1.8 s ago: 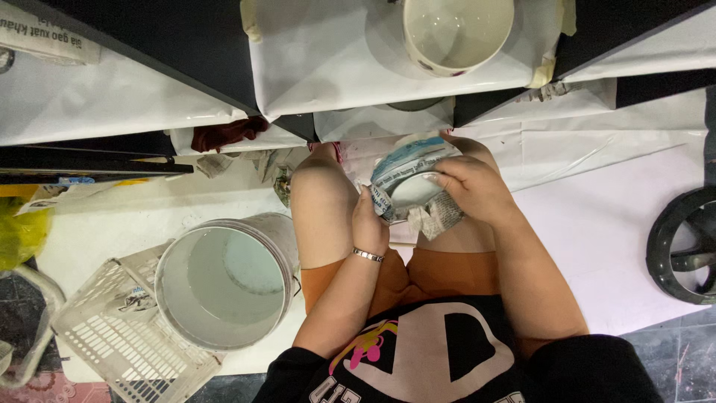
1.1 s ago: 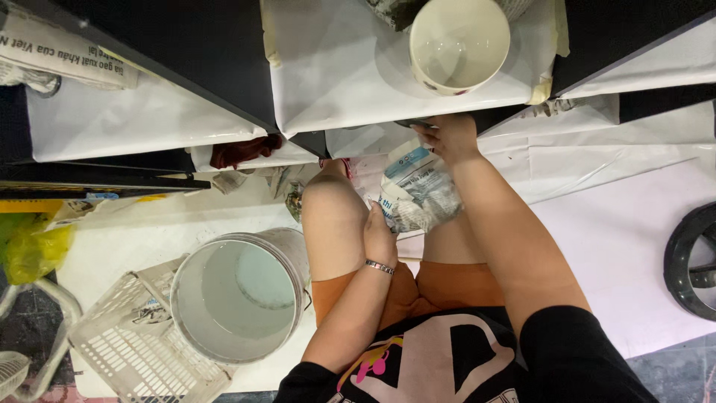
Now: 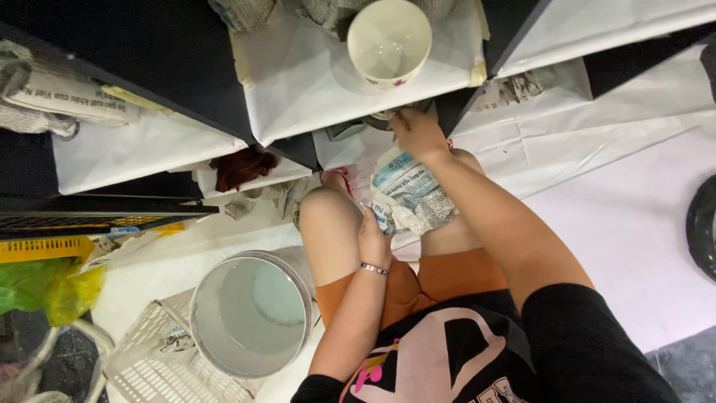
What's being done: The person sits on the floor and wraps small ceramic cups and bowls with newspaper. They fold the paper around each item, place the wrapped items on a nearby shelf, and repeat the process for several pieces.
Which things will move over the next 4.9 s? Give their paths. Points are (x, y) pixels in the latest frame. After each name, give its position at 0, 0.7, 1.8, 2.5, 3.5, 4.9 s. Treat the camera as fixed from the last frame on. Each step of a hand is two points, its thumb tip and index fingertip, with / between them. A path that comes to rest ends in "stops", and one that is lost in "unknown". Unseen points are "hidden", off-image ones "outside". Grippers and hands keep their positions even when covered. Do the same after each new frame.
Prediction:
newspaper sheet with blue stripe: (411, 195) (444, 234) (463, 278) (451, 291) (471, 273) (469, 262)
left hand: (365, 208)/(381, 202) (382, 227)/(394, 213) (475, 339)/(503, 289) (441, 378)/(464, 337) (432, 279)/(423, 257) (428, 253)/(429, 259)
right hand: (394, 116)/(395, 122) (470, 297)/(447, 271) (520, 302)/(498, 279) (507, 324)/(491, 315) (509, 286)/(502, 276) (515, 260)/(507, 259)

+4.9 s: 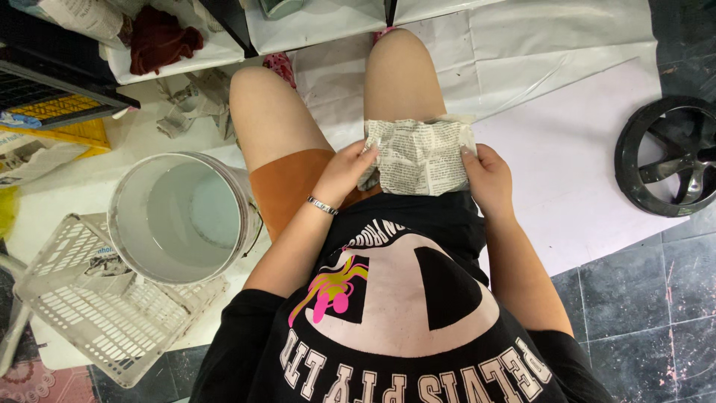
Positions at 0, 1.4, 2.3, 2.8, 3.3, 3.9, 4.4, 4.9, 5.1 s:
newspaper sheet with blue stripe: (420, 156) (418, 137) (423, 139) (413, 140) (417, 140) (420, 134) (415, 140) (414, 132) (415, 132)
left hand: (376, 143)/(379, 156) (393, 164)/(395, 148) (396, 150)/(395, 153) (376, 167)/(361, 154) (370, 159)/(373, 148) (384, 161)/(385, 148) (384, 171)/(387, 171) (383, 174)/(387, 176) (384, 173)/(391, 162)
right hand: (465, 149)/(458, 153) (479, 127)/(472, 136) (432, 167)/(429, 137) (407, 177)/(414, 131) (403, 191)/(421, 127) (408, 176)/(421, 127) (408, 197)/(403, 155) (402, 206)/(398, 148) (397, 201)/(388, 163)

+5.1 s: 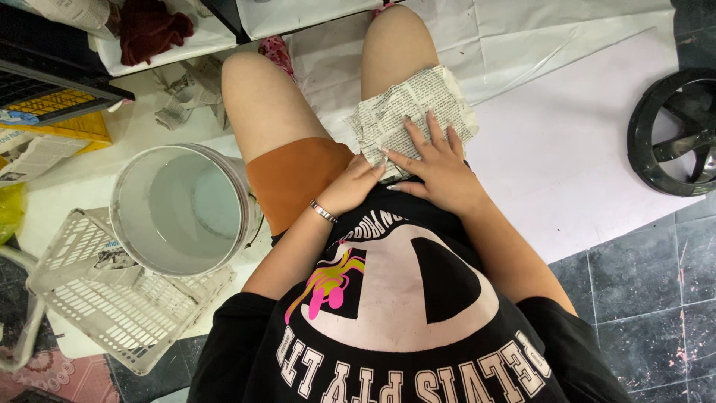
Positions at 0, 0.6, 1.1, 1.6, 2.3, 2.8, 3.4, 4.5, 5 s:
newspaper sheet with blue stripe: (412, 121) (409, 122) (407, 123) (416, 129) (419, 143) (414, 136) (413, 126) (422, 114) (419, 127)
left hand: (381, 165)/(389, 153) (361, 125)/(352, 129) (356, 120)/(348, 137) (367, 161)/(359, 157) (380, 175)/(405, 170) (394, 169)/(392, 156) (384, 114)/(380, 136) (394, 72)/(394, 72) (392, 126)/(401, 90)
right hand: (395, 193)/(384, 154) (402, 189)/(387, 173) (406, 189)/(389, 171) (435, 194)/(426, 186) (448, 204)/(443, 191) (448, 161)/(443, 162) (455, 122)/(450, 136) (461, 135)/(465, 80) (457, 146)/(443, 128)

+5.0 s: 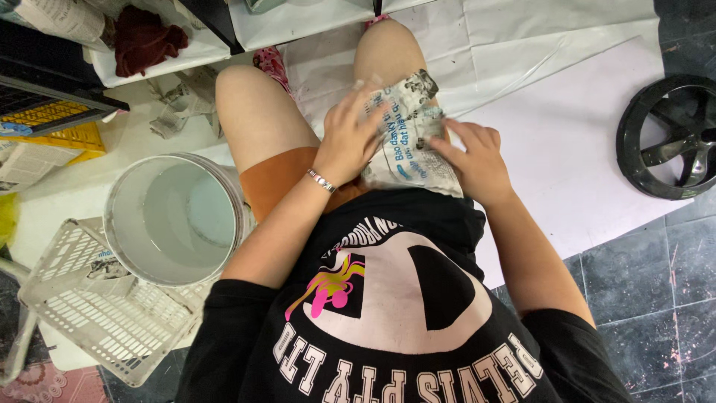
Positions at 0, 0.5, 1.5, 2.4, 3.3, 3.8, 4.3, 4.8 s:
newspaper sheet with blue stripe: (407, 137) (405, 153) (401, 139) (402, 121) (414, 115) (392, 135) (396, 128) (415, 131)
left hand: (382, 136)/(389, 101) (374, 148)/(403, 118) (410, 158)/(425, 129) (382, 134)/(386, 113) (411, 151)/(411, 111) (409, 163)/(397, 106) (371, 124)/(351, 95) (369, 132)/(345, 102)
right hand: (445, 154)/(431, 137) (440, 181)/(422, 164) (437, 132)/(447, 149) (420, 108)/(430, 120) (380, 163)/(373, 136) (396, 128)/(396, 92) (410, 117)/(440, 88) (446, 124)/(446, 117)

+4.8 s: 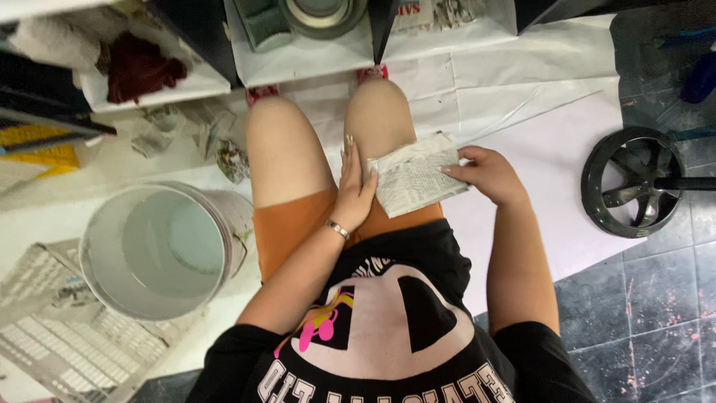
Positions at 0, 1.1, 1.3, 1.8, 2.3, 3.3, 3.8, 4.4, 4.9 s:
newspaper-wrapped cup: hidden hidden hidden hidden hidden outside outside (298, 144) (320, 144)
left hand: (375, 174)/(352, 143) (380, 156)/(359, 127) (380, 158)/(358, 128) (378, 155)/(355, 127) (379, 155)/(356, 128) (382, 166)/(359, 139) (379, 166)/(357, 139) (247, 119)/(306, 99) (298, 131)/(322, 115)
right hand: (448, 171)/(447, 164) (473, 38)/(472, 40) (467, 29)/(460, 34) (483, 33)/(485, 33) (456, 61)/(466, 56) outside outside (309, 169)/(307, 152) (324, 148)/(317, 124)

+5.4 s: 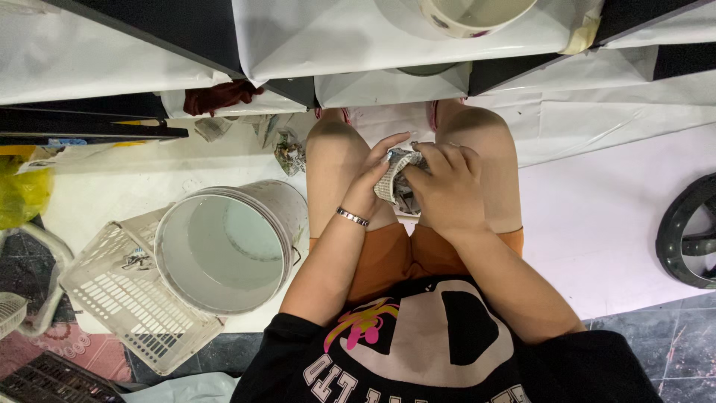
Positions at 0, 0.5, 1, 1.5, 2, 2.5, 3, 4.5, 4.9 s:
newspaper-wrapped cup: (401, 182) (398, 185) (395, 173) (409, 160) (398, 157) (401, 178) (395, 158) (401, 179) (405, 183)
left hand: (385, 162)/(406, 136) (371, 157)/(407, 137) (364, 144)/(402, 129) (373, 171)/(397, 142) (357, 150)/(389, 145) (364, 148)/(390, 149) (376, 165)/(394, 152) (354, 156)/(381, 148) (355, 160)/(386, 143)
right hand: (413, 180)/(409, 171) (429, 184)/(431, 180) (408, 194)/(416, 155) (447, 161)/(453, 151) (401, 237)/(424, 190) (404, 210)/(419, 138) (411, 169)/(435, 130) (476, 181)/(432, 141) (471, 180)/(425, 144)

